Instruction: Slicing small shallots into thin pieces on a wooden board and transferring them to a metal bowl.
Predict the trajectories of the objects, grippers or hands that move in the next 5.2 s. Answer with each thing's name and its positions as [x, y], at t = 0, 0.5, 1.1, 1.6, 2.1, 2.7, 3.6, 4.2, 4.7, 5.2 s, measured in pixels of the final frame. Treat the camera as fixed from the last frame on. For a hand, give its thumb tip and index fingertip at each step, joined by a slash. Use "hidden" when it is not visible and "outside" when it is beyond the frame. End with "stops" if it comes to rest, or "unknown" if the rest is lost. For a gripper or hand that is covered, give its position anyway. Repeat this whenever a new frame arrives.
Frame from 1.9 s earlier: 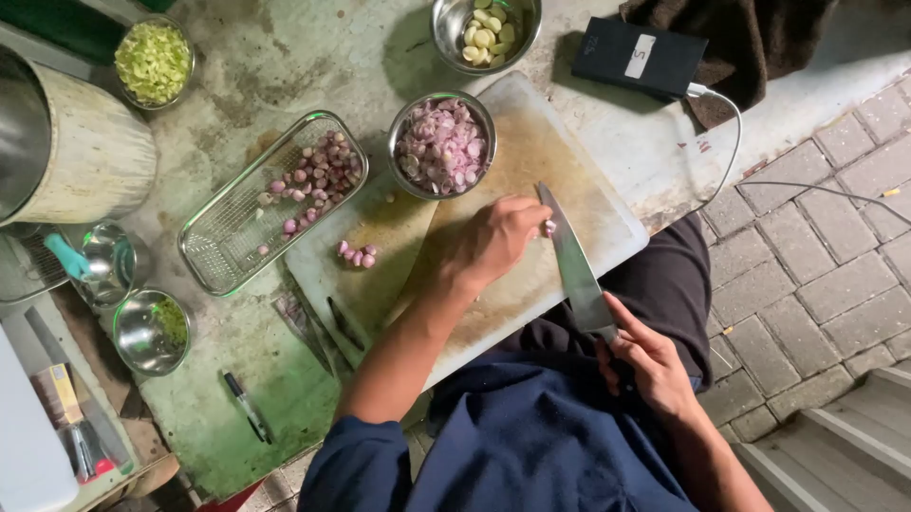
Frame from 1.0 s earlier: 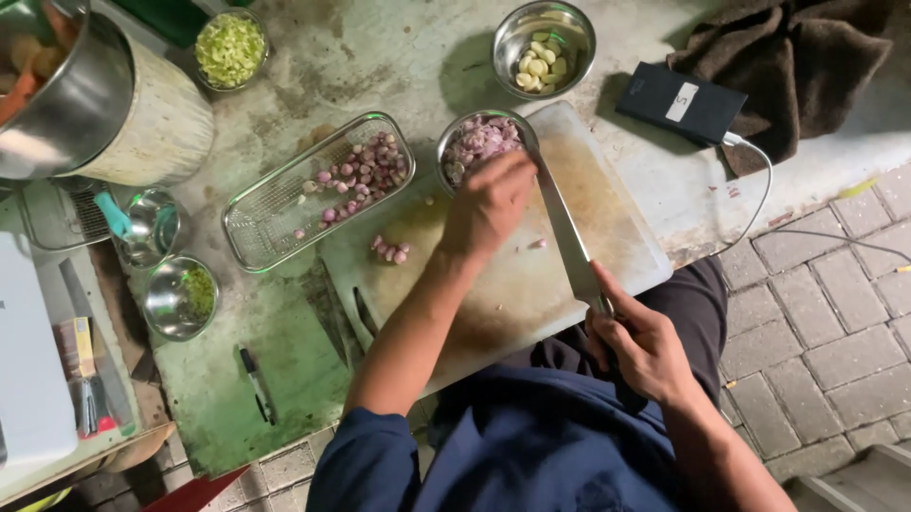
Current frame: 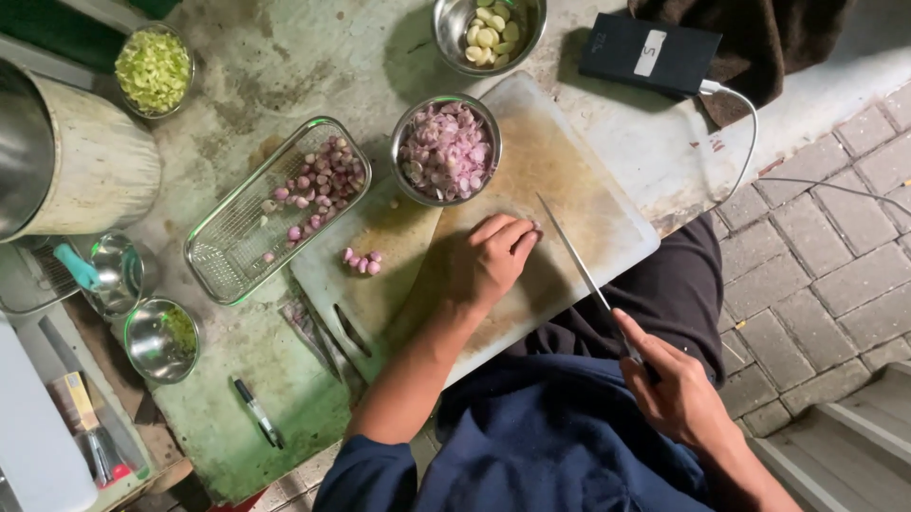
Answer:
large chef's knife with black handle: [592, 287] [587, 286] [590, 286] [587, 292] [583, 289] [588, 288] [586, 292] [584, 292] [611, 285] [598, 302]
right hand: [627, 364]/[619, 310] [623, 364]/[613, 309] [625, 365]/[615, 310] [624, 368]/[612, 315] [619, 364]/[607, 309] [630, 367]/[611, 311] [627, 369]/[613, 311] [622, 370]/[606, 313] [648, 367]/[637, 305] [637, 361]/[620, 307]

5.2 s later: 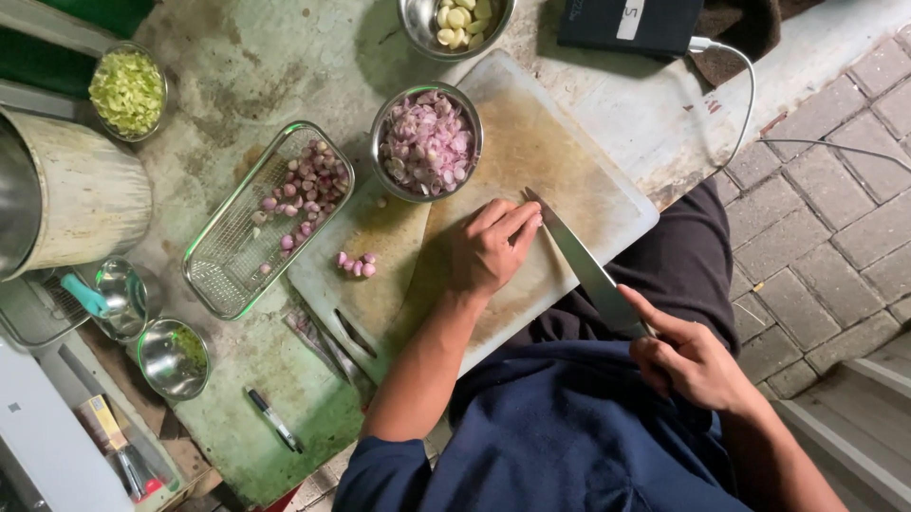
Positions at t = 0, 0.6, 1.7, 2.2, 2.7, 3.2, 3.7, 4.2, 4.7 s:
large chef's knife with black handle: [599, 284] [575, 241] [589, 248] [604, 233] [635, 203] [601, 245] [588, 280] [591, 289] [596, 274]
left hand: [535, 211]/[537, 204] [433, 150]/[446, 141] [433, 146]/[419, 143] [396, 190]/[367, 219] [389, 213]/[392, 222] [550, 228]/[535, 212] [538, 215]/[541, 215] [536, 215]/[538, 221] [541, 209]/[532, 232]
right hand: [643, 343]/[623, 287] [621, 303]/[600, 242] [629, 317]/[619, 249] [643, 303]/[635, 234] [664, 281]/[670, 213] [632, 325]/[629, 266] [635, 360]/[622, 305] [643, 377]/[626, 316] [648, 353]/[628, 294]

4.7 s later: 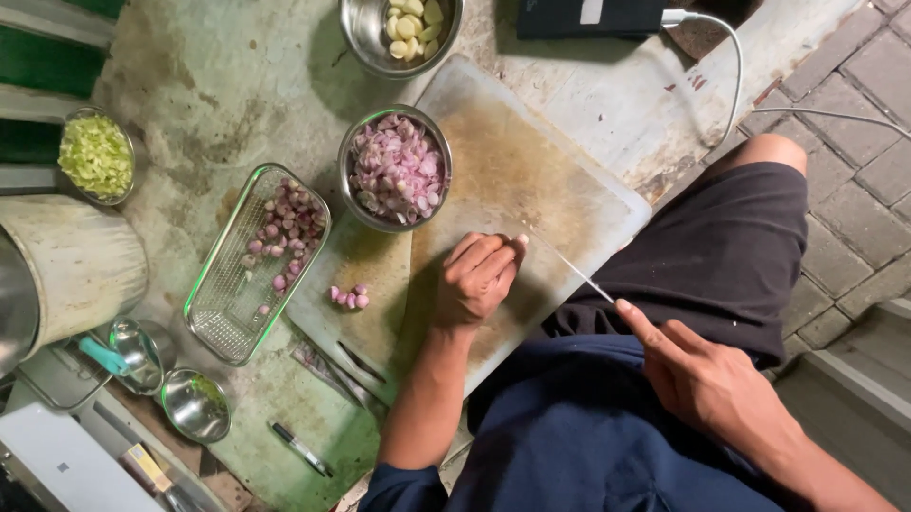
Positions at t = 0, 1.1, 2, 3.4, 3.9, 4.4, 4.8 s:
large chef's knife with black handle: [591, 283] [594, 290] [595, 288] [581, 290] [552, 265] [576, 287] [550, 267]
right hand: [654, 360]/[626, 303] [663, 368]/[632, 309] [662, 368]/[636, 312] [649, 370]/[616, 308] [626, 337]/[589, 279] [647, 365]/[612, 302] [616, 335]/[580, 276]

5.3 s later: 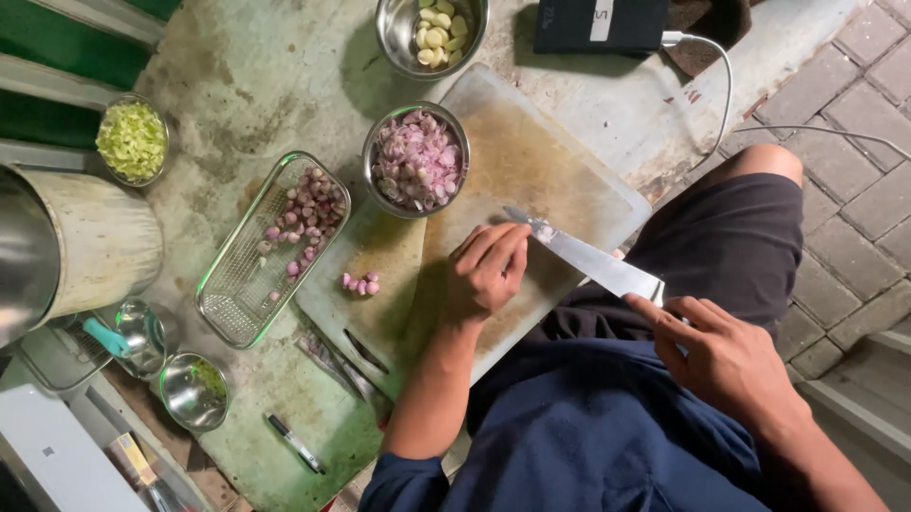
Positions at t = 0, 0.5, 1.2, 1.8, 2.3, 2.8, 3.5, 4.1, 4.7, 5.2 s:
large chef's knife with black handle: [605, 269] [676, 288] [579, 281] [578, 238] [616, 212] [596, 216] [596, 243] [588, 256] [598, 272] [590, 280]
small peeled purple shallot: hidden hidden hidden hidden hidden [348, 282] [554, 231] stops
left hand: [521, 231]/[527, 225] [530, 233]/[534, 227] [531, 236]/[538, 229] [411, 167]/[418, 158] [334, 272]/[323, 252] [337, 279]/[343, 271] [552, 233]/[553, 231] [551, 233]/[553, 235] [547, 226]/[554, 233] [553, 229]/[558, 225]
right hand: [668, 329]/[631, 298] [755, 344]/[718, 315] [632, 329]/[600, 296] [638, 303]/[611, 256] [670, 278]/[644, 234] [648, 284]/[626, 238] [649, 307]/[619, 270] [639, 331]/[622, 277] [653, 346]/[634, 296] [636, 364]/[621, 307]

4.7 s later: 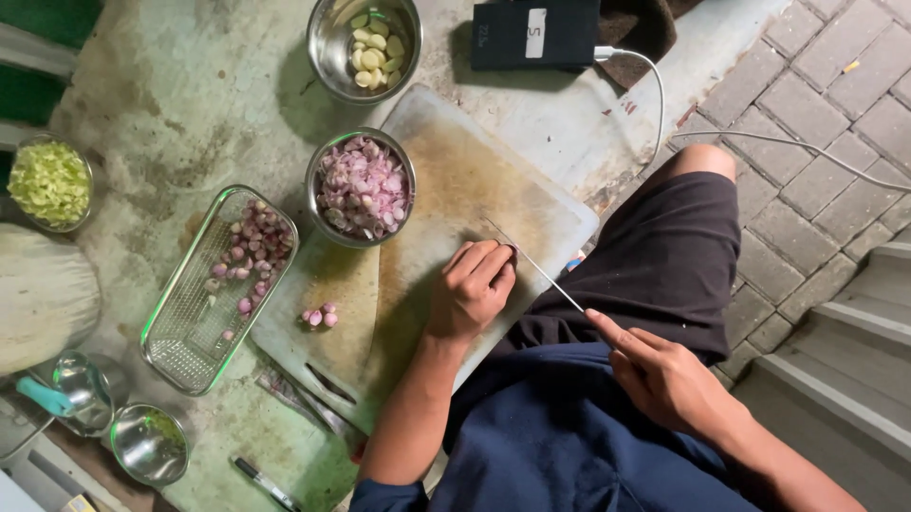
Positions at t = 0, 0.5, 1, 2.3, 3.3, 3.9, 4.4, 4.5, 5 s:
large chef's knife with black handle: [558, 289] [551, 297] [516, 250] [511, 247] [539, 281] [495, 235] [528, 262] [527, 268] [524, 268]
right hand: [615, 359]/[593, 311] [601, 377]/[583, 322] [567, 321]/[543, 275] [560, 318]/[534, 269] [594, 358]/[566, 305] [550, 313]/[526, 262] [586, 333]/[558, 280] [584, 336]/[555, 285] [575, 340]/[550, 288]

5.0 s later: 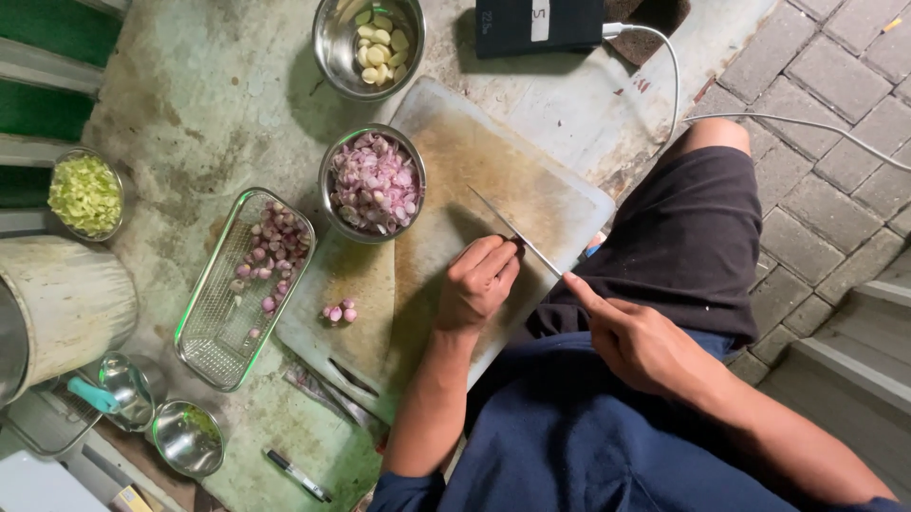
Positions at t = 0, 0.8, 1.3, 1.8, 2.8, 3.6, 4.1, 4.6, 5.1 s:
large chef's knife with black handle: [539, 256] [536, 251] [533, 253] [525, 224] [538, 253] [526, 224] [531, 245] [620, 273] [601, 260]
small peeled purple shallot: [518, 245] [517, 244] [514, 243] [512, 244] [511, 242] [497, 228] [501, 225] [504, 222] [504, 231]
left hand: [510, 247]/[518, 248] [505, 247]/[516, 254] [505, 246]/[511, 252] [510, 245]/[514, 262] [506, 247]/[511, 252] [489, 243]/[494, 249] [544, 279]/[546, 241] [535, 263]/[521, 212] [506, 248]/[487, 216]
right hand: [595, 327]/[567, 275] [597, 321]/[565, 272] [592, 322]/[561, 270] [587, 294]/[557, 243] [605, 318]/[569, 265] [593, 289]/[553, 243] [597, 299]/[569, 275] [683, 319]/[658, 305] [659, 304]/[625, 272]

